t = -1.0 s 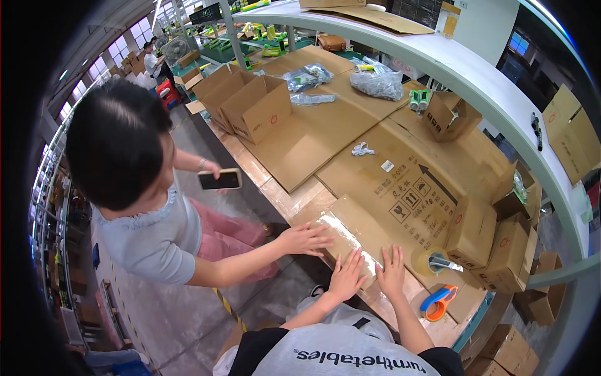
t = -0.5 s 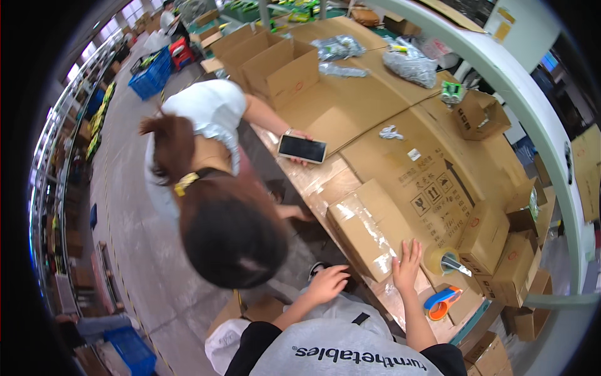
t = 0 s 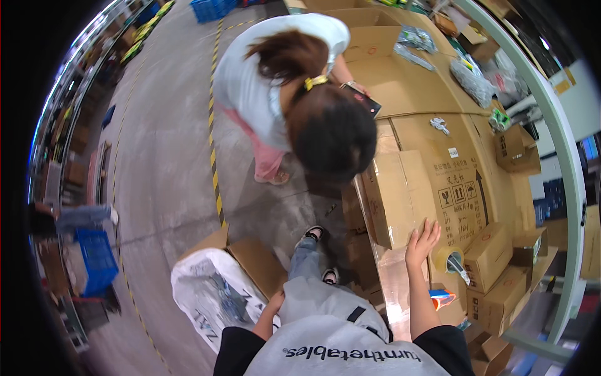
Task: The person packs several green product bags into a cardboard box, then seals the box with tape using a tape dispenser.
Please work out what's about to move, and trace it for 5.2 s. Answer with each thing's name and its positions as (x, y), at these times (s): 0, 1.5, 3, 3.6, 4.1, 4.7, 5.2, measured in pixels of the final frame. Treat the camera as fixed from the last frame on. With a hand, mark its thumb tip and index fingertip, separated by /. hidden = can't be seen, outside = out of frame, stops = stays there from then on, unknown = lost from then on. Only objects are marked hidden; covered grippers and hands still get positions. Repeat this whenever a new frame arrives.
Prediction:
taped cardboard box: (398, 197) (398, 197) (411, 180) (412, 165) (419, 180) (413, 168) (414, 188)
left hand: (289, 291)/(289, 289) (278, 279)/(278, 280) (405, 171)/(394, 143) (405, 142)/(396, 120) unknown
right hand: (417, 231)/(429, 220) (444, 162)/(451, 144) (422, 211)/(407, 203) (423, 205)/(409, 195) (436, 211)/(425, 200) (435, 197)/(424, 190) unknown

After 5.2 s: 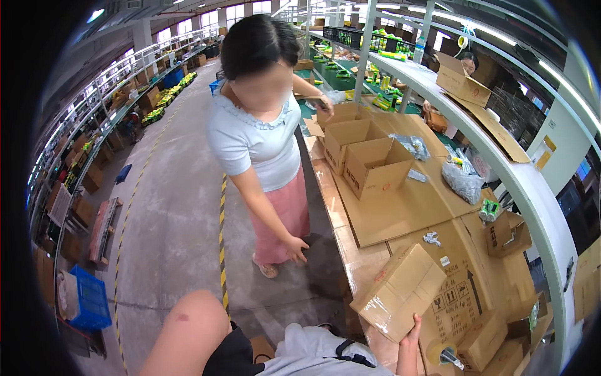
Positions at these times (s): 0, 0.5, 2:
taped cardboard box: (407, 304) (409, 318) (409, 324)

